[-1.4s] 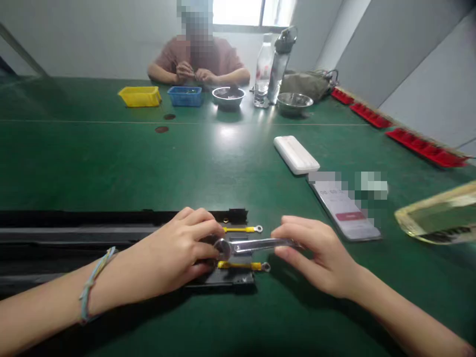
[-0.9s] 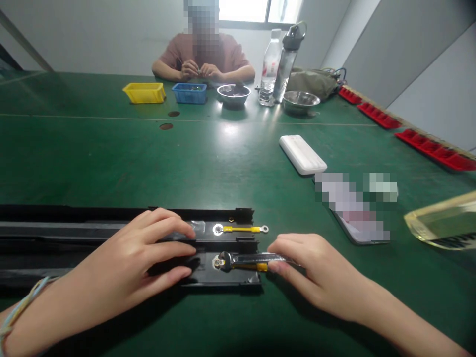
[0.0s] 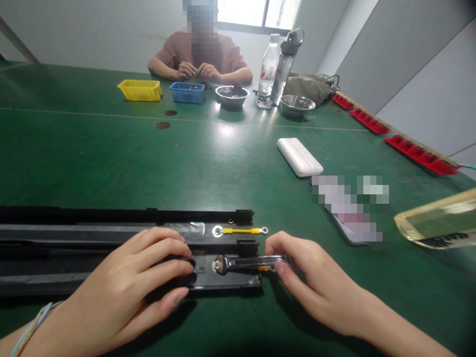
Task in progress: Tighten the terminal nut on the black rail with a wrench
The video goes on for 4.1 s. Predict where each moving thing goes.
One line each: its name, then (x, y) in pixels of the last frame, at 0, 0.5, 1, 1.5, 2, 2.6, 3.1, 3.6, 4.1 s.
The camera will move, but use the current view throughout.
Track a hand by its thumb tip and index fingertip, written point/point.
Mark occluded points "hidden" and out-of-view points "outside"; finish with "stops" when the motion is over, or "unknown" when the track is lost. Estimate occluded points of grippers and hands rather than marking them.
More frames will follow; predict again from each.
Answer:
silver open-end wrench: (256, 263) (253, 251) (251, 251) (257, 265) (255, 255) (260, 266) (257, 255) (258, 261) (260, 269)
right hand: (277, 260)/(269, 265) (280, 244)/(266, 241) (284, 239)/(276, 237) (295, 286)/(289, 264) (283, 257)/(279, 245) (295, 295)/(301, 274) (282, 257)/(287, 253) (287, 277)/(293, 263) (294, 303)/(304, 276)

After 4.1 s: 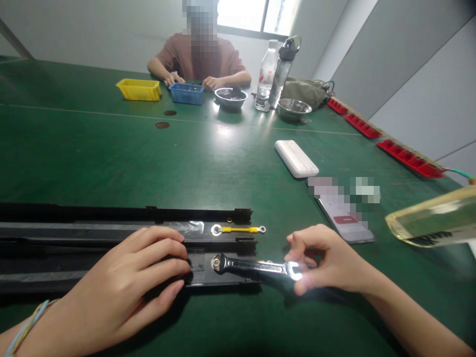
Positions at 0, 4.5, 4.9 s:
silver open-end wrench: (258, 267) (256, 257) (255, 257)
right hand: (291, 297)/(300, 273) (288, 273)/(289, 248) (288, 275)/(288, 250)

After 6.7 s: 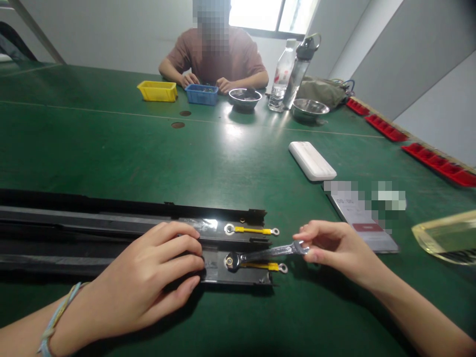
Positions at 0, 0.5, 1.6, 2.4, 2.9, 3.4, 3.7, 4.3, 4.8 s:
silver open-end wrench: (268, 253) (270, 258) (269, 258) (271, 258) (273, 264) (268, 254) (268, 256) (276, 273) (270, 257)
left hand: (193, 273)/(204, 271) (191, 273)/(204, 272) (192, 277)/(209, 257) (204, 282)/(205, 237) (203, 280)/(206, 236) (200, 282)/(204, 237) (201, 282)/(204, 237) (202, 276)/(207, 234) (203, 280)/(206, 236)
right hand: (300, 259)/(297, 247) (304, 271)/(302, 255) (299, 269)/(301, 258) (301, 268)/(303, 256) (306, 284)/(310, 266) (298, 262)/(300, 245) (306, 258)/(300, 247) (324, 316)/(320, 284) (304, 264)/(304, 252)

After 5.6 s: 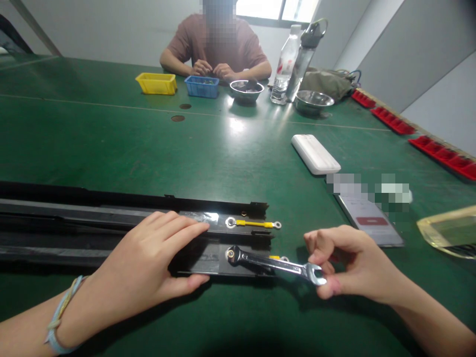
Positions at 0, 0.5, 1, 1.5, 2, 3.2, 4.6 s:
silver open-end wrench: (276, 264) (277, 244) (286, 263) (273, 251) stops
left hand: (202, 269)/(207, 228) (210, 269)/(215, 228) (212, 268)/(218, 228) (203, 270)/(208, 229) (203, 268)/(210, 228) (199, 273)/(206, 231) (199, 271)/(205, 229)
right hand: (316, 299)/(322, 275) (305, 244)/(311, 239) (328, 300)/(333, 272) (309, 269)/(310, 247) (310, 263)/(314, 248) (303, 250)/(308, 242) (302, 253)/(308, 244)

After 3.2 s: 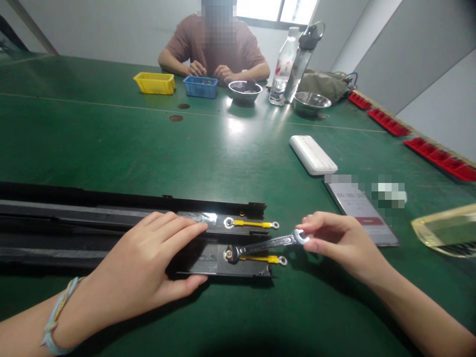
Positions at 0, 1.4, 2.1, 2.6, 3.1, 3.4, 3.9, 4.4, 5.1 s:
silver open-end wrench: (267, 245) (268, 246) (275, 262) (270, 247) (273, 259) (274, 258) (269, 245) (269, 249) (270, 251)
right hand: (298, 246)/(303, 239) (297, 249)/(303, 241) (309, 295)/(325, 275) (298, 251)/(304, 243) (309, 287)/(321, 267) (309, 285)/(318, 266) (296, 248)/(303, 242) (297, 259)/(306, 245) (300, 266)/(314, 252)

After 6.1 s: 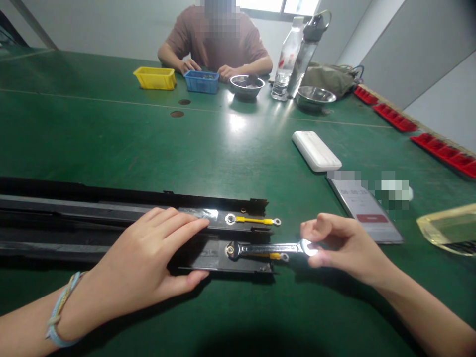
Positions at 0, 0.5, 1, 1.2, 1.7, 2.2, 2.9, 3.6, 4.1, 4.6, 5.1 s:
silver open-end wrench: (271, 249) (268, 240) (275, 260) (276, 259) (270, 240) (276, 256) (271, 241) (279, 261) (270, 241) (276, 253) (275, 251)
right hand: (306, 262)/(325, 250) (299, 245)/(295, 228) (329, 304)/(315, 261) (327, 304)/(317, 263) (299, 242)/(301, 231) (316, 282)/(316, 259) (299, 243)/(304, 235) (319, 299)/(323, 269) (297, 245)/(303, 235) (310, 275)/(318, 256) (309, 269)/(313, 252)

